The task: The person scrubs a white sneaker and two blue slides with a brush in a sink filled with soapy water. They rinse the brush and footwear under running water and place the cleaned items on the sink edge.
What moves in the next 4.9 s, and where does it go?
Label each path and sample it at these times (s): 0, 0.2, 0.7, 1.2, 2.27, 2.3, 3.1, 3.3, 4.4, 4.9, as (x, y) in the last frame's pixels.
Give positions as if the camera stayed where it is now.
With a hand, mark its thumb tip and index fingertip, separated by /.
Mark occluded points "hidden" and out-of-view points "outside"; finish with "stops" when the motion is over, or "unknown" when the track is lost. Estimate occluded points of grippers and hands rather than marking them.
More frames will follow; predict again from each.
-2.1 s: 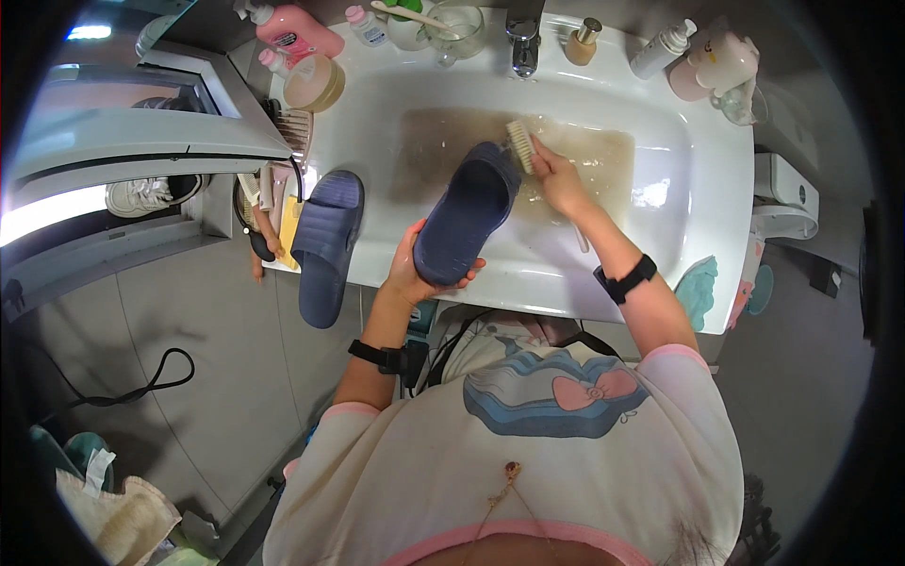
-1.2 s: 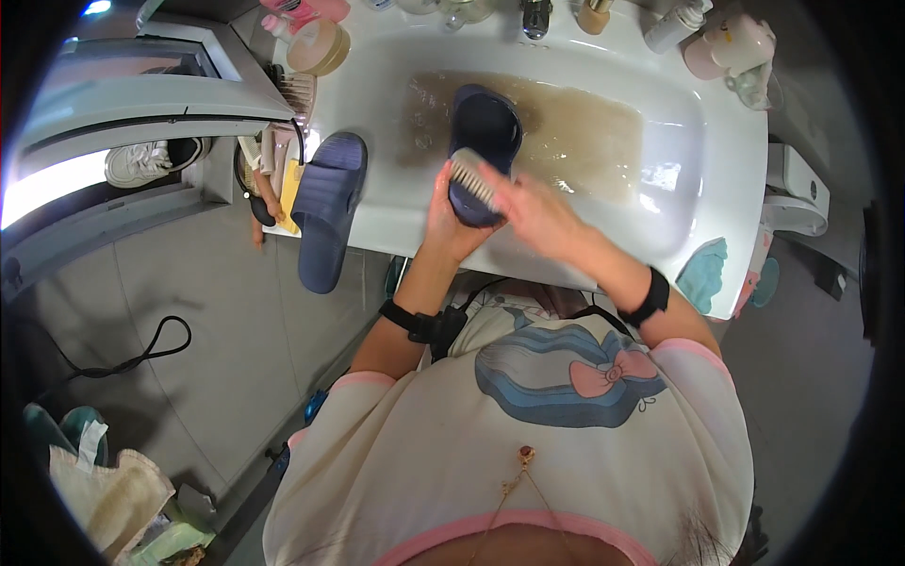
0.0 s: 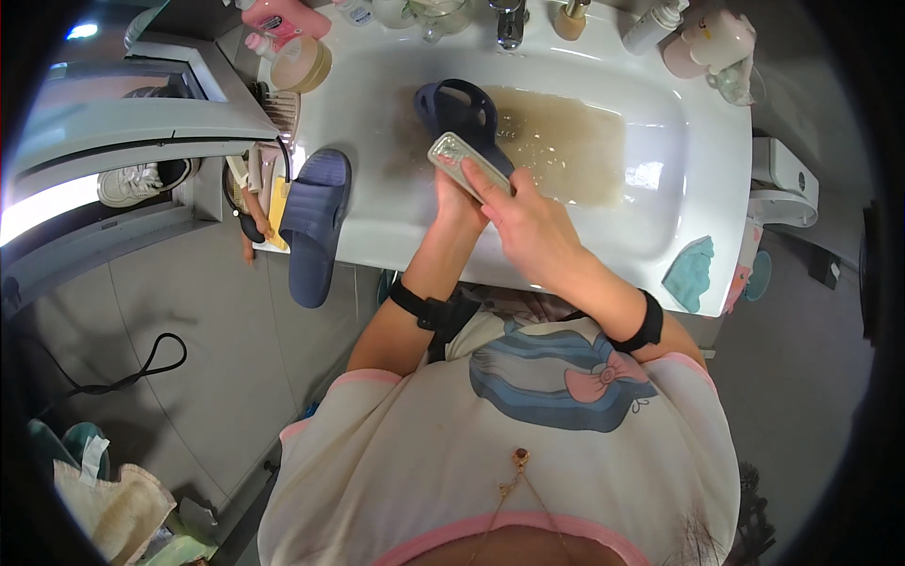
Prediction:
navy blue slide sandal: (462, 125) (451, 125) (437, 127) (429, 158) (447, 181) (450, 182) (460, 189) (463, 198) (462, 202) (458, 206)
cream long-handled scrub brush: (477, 170) (507, 176) (489, 164) (517, 158) (501, 122) (513, 120) (528, 126) (497, 130) (550, 117) (508, 143)
left hand: (437, 144)/(472, 135) (434, 140)/(470, 130) (444, 152)/(454, 143) (421, 169)/(423, 169) (433, 201)/(443, 197) (434, 204)/(443, 197) (434, 218)/(424, 195) (434, 225)/(417, 196) stops
right hand: (499, 213)/(471, 169) (532, 216)/(503, 179) (514, 204)/(488, 161) (522, 166)/(522, 140) (513, 130)/(507, 99) (520, 126)/(514, 96) (531, 136)/(527, 107) (509, 142)/(494, 110) (554, 134)/(550, 107) (523, 163)/(507, 133)

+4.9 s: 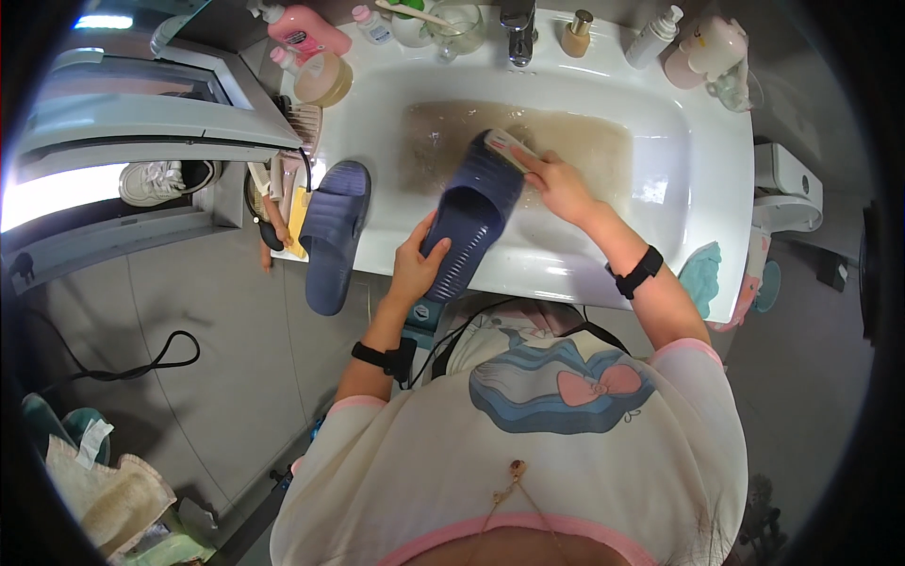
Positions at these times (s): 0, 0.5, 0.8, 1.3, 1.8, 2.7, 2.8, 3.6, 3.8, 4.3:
navy blue slide sandal: (474, 214) (529, 187) (596, 179) (716, 179) stops
navy blue slide sandal: (334, 235) (334, 235) (334, 235) (335, 219) (363, 241) (497, 179) (498, 184) (489, 170) stops
cream long-handled scrub brush: (520, 157) (581, 170) (644, 168) (750, 196) (672, 152) (513, 220) (512, 192) (546, 153) (529, 149) (502, 150)
left hand: (445, 239)/(434, 214) (509, 215)/(495, 186) (510, 216)/(499, 182) (350, 257)/(292, 248) (369, 274)/(349, 266) (474, 206)/(475, 196) (479, 206)/(480, 197) (465, 228)/(455, 198) (463, 226)/(459, 195) (459, 217)/(456, 191)
right hand: (535, 176)/(519, 148) (543, 186)/(586, 138) (621, 185)/(652, 153) (731, 193)/(754, 184) (668, 168)/(680, 134) (526, 239)/(518, 209) (521, 200)/(515, 179) (557, 167)/(555, 141) (544, 171)/(536, 141) (525, 180)/(508, 143)

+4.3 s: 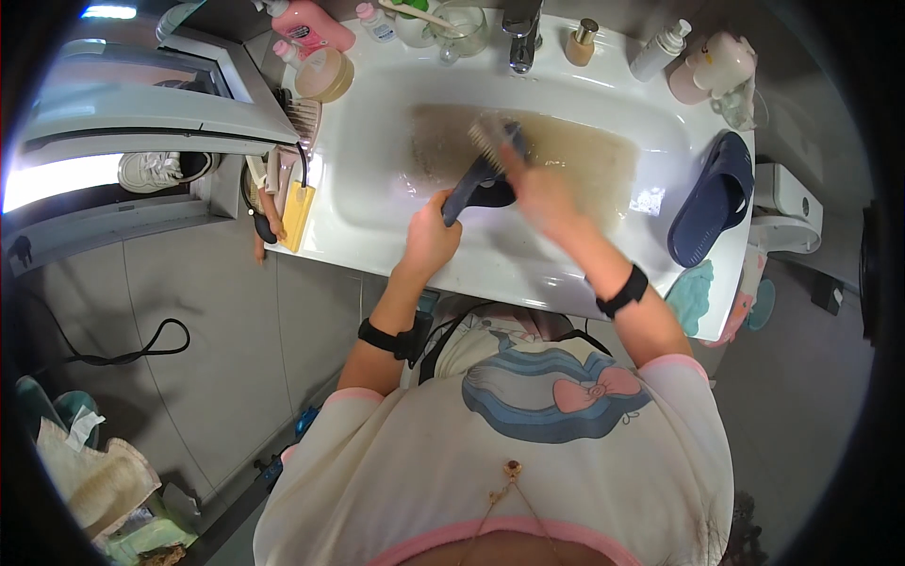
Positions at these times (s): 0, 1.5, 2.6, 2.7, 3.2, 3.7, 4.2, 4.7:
cream long-handled scrub brush: (498, 156) (512, 142) (566, 161) (562, 159) (543, 155) (537, 170) (535, 169) (424, 204)
left hand: (451, 220)/(450, 194) (435, 199)/(431, 180) (427, 207)/(433, 185) (427, 207)/(432, 185) (424, 225)/(432, 201) (415, 230)/(423, 207) (414, 232)/(422, 208) (429, 210)/(425, 193)
right hand: (520, 187)/(505, 149) (518, 149)/(516, 126) (566, 159)/(568, 141) (562, 155)/(566, 136) (539, 153)/(544, 130) (507, 169)/(535, 147) (510, 167)/(531, 151) (438, 218)/(431, 181)

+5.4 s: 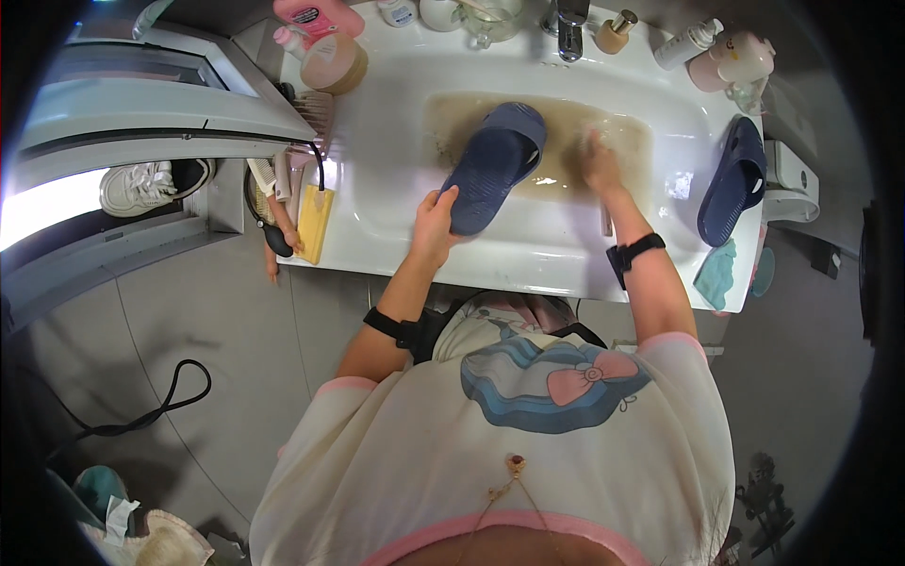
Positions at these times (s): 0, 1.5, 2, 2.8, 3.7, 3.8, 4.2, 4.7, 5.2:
navy blue slide sandal: (493, 166) (526, 170) (528, 174) (516, 171) (517, 193) stops
cream long-handled scrub brush: (595, 157) (533, 154) (541, 159) (607, 168) (597, 179) stops
left hand: (455, 189)/(459, 189) (501, 185)/(537, 196) (498, 189)/(535, 197) (489, 192)/(512, 211) (299, 476)/(555, 445) outside outside outside outside
right hand: (582, 154)/(593, 134) (536, 179)/(536, 164) (549, 192)/(548, 171) (615, 195)/(609, 182) (606, 212)/(602, 196) stops

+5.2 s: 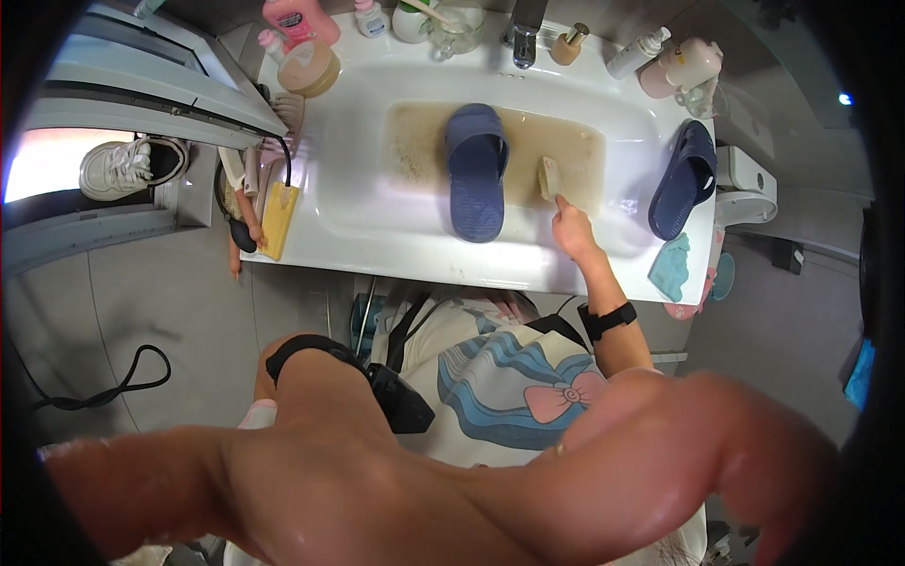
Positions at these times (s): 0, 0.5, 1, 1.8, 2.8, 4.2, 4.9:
navy blue slide sandal: (477, 171) (477, 171) (477, 171) (456, 164) (454, 160) (458, 140) (456, 133)
cream long-handled scrub brush: (552, 187) (551, 186) (552, 178) (490, 178) (502, 216) (498, 184) (540, 183)
left hand: outside outside (451, 177)/(432, 165) (477, 214)/(461, 207) (475, 210)/(463, 199) (450, 172)/(480, 173) (437, 174)/(453, 173)
right hand: (560, 215)/(557, 198) (558, 216)/(558, 198) (563, 205)/(561, 187) (498, 215)/(500, 191) (537, 242)/(524, 216) (521, 225)/(515, 190) (566, 206)/(554, 191)

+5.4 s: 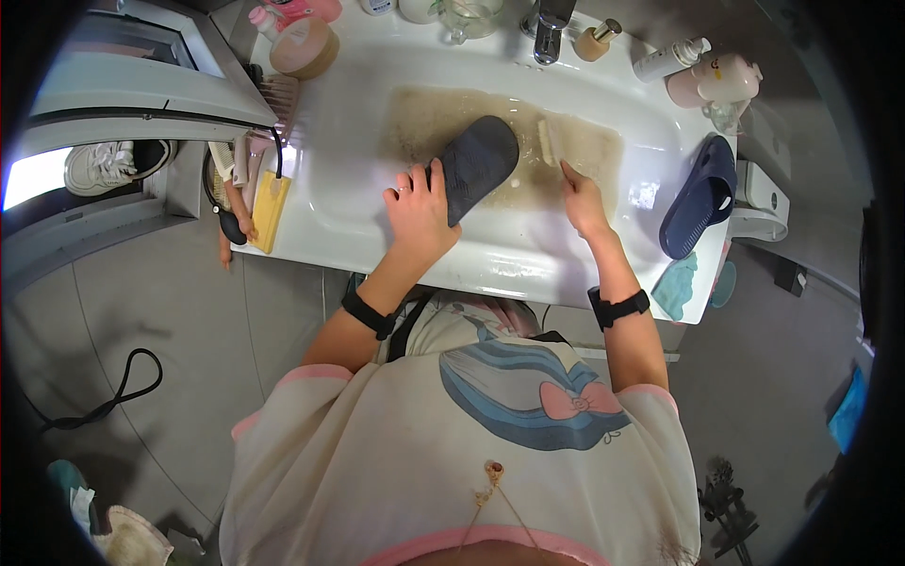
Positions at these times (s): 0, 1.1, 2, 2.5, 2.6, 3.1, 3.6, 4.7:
navy blue slide sandal: (471, 168) (469, 169) (460, 175) (454, 170) stops
cream long-handled scrub brush: (553, 154) (466, 188) (538, 145) (472, 178) (451, 198) (437, 206) (527, 148) (515, 150)
left hand: (446, 220)/(437, 161) (452, 234)/(412, 183) (454, 241)/(409, 188) (452, 237)/(407, 189) stops
right hand: (563, 185)/(560, 165) (501, 228)/(477, 190) (538, 171)/(549, 134) (478, 194)/(465, 161) (463, 211)/(444, 179) (458, 228)/(430, 190) (523, 159)/(523, 125) (512, 153)/(513, 121)

